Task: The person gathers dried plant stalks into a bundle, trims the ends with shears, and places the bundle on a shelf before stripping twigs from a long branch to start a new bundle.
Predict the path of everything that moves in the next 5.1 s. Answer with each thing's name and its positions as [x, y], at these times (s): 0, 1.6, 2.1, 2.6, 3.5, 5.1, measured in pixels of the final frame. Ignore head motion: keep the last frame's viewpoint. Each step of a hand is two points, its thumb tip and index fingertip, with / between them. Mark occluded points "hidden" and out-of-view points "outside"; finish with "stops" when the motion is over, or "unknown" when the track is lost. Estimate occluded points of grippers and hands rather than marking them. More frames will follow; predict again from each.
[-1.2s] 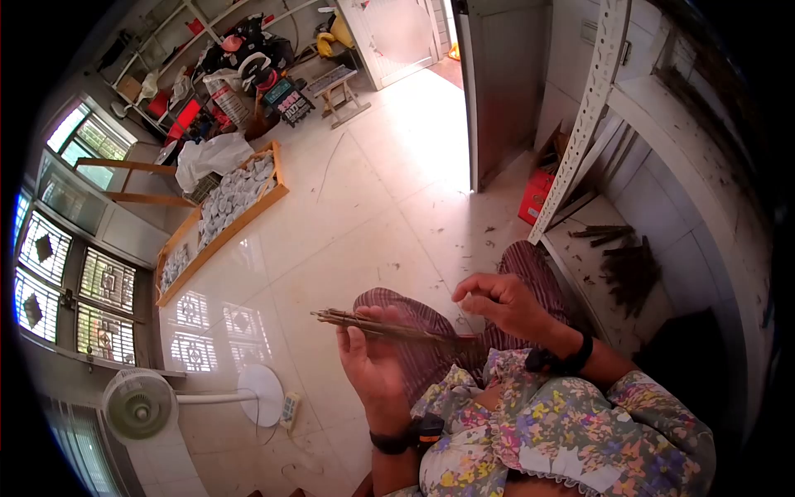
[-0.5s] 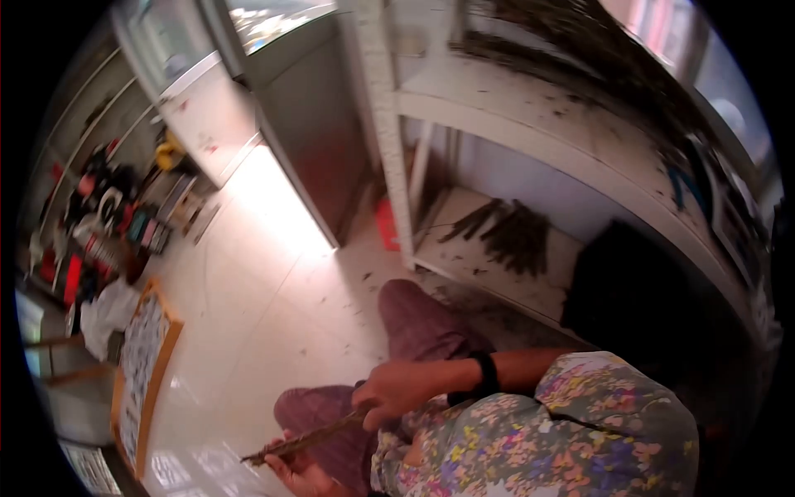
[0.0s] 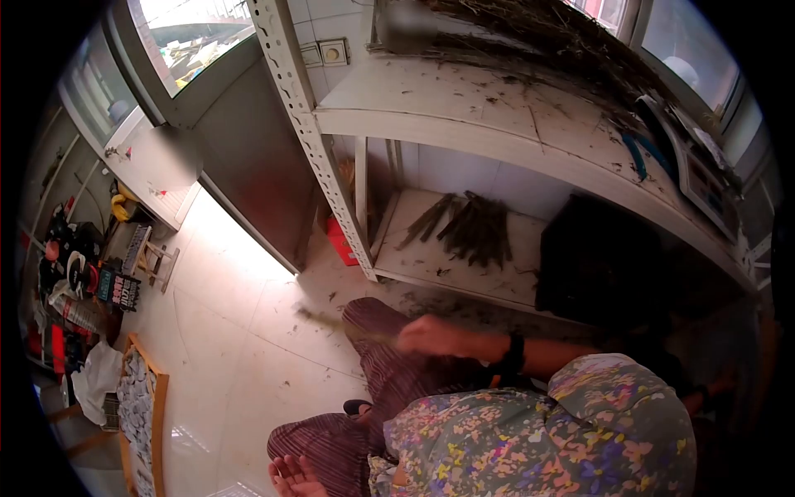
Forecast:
left hand: [283, 481]/[276, 464] [306, 464]/[317, 465] unknown
right hand: [398, 344]/[404, 351] [331, 367]/[327, 375] unknown

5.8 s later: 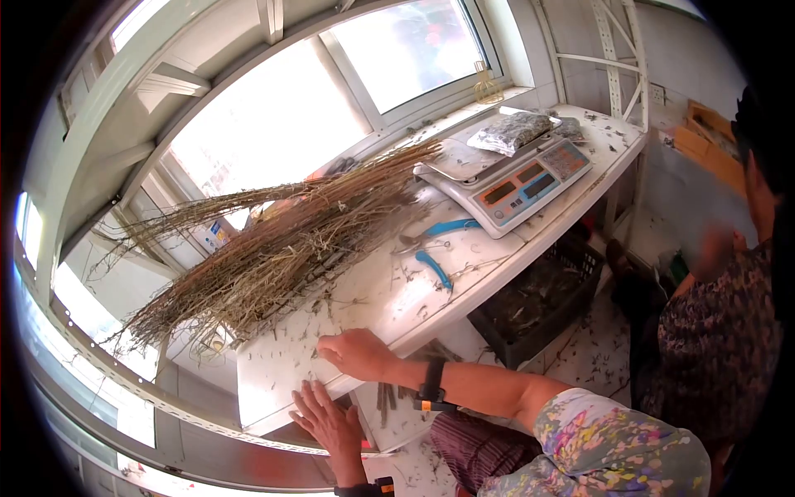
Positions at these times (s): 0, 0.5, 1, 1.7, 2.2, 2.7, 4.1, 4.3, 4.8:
right hand: [326, 351]/[331, 353] [390, 342]/[385, 347] [563, 281]/[555, 288] [568, 296]/[561, 301] [549, 312]/[543, 316] [536, 326]/[530, 330] [467, 462]/[463, 457] [486, 464]/[483, 462] [496, 464]/[488, 461]

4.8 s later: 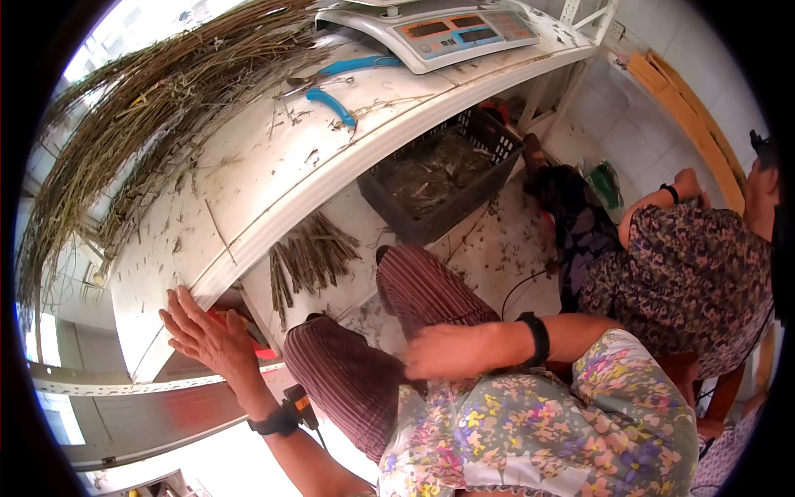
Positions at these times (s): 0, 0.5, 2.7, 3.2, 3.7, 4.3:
bunch of long dried branching stalks: [155, 60] [155, 60] hidden hidden outside outside
right hand: [433, 374]/[422, 371] [461, 291]/[460, 286] unknown

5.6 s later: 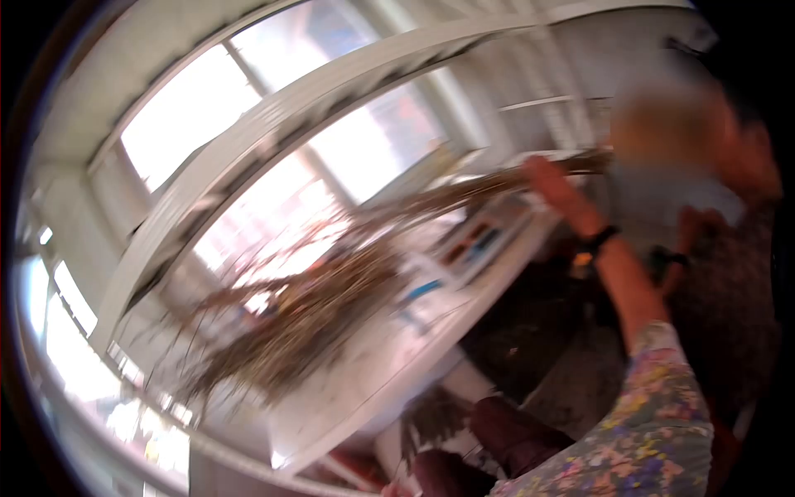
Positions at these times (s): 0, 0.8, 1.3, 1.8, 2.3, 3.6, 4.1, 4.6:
bunch of long dried branching stalks: hidden [402, 312] [367, 431] [342, 462] outside outside outside outside

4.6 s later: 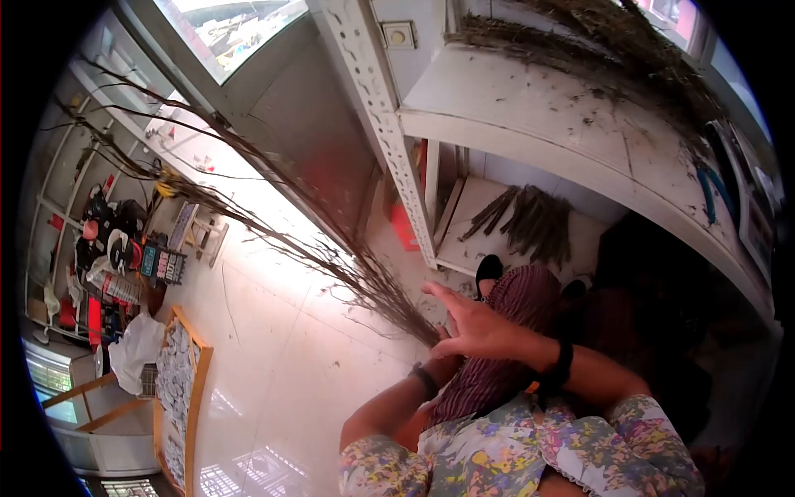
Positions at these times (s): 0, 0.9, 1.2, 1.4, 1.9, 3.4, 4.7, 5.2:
bunch of long dried branching stalks: [360, 280] [432, 318] [419, 320] [423, 311] [440, 336] [398, 320] [392, 318] [387, 324]
left hand: [459, 353]/[458, 352] [450, 352]/[442, 340] [450, 329]/[442, 311] [443, 320]/[439, 308] [457, 345]/[425, 299] [426, 324]/[421, 315] [412, 325]/[404, 316] [405, 332]/[394, 327]
right hand: [440, 350]/[432, 286] [456, 328]/[458, 315] [454, 337]/[449, 324] [462, 325]/[460, 308] [464, 327]/[457, 296] [463, 329]/[451, 308] [463, 332]/[453, 320] [462, 333]/[453, 322]

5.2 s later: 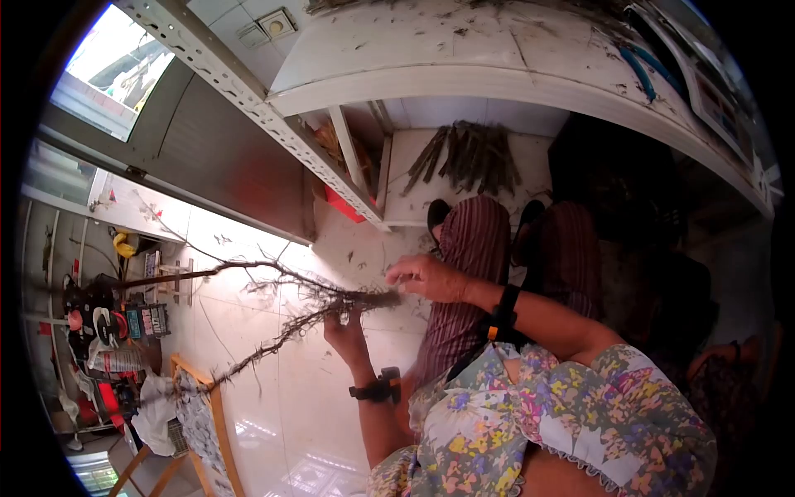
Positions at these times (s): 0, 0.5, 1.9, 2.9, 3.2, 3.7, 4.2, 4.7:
bunch of long dried branching stalks: [333, 302] [311, 308] [332, 297] [404, 270] [344, 285] [310, 318] [296, 323] [381, 278]
left hand: [353, 305]/[341, 302] [337, 306]/[327, 306] [348, 311]/[342, 308] [405, 316]/[367, 284] [391, 293]/[382, 282] [351, 310]/[327, 296] [341, 311]/[332, 305] [408, 305]/[397, 287]
right hand: [404, 289]/[392, 280] [405, 289]/[393, 283] [406, 289]/[393, 280] [400, 303]/[387, 285] [399, 308]/[376, 272] [402, 292]/[385, 265] [402, 294]/[385, 271] [397, 305]/[383, 284]

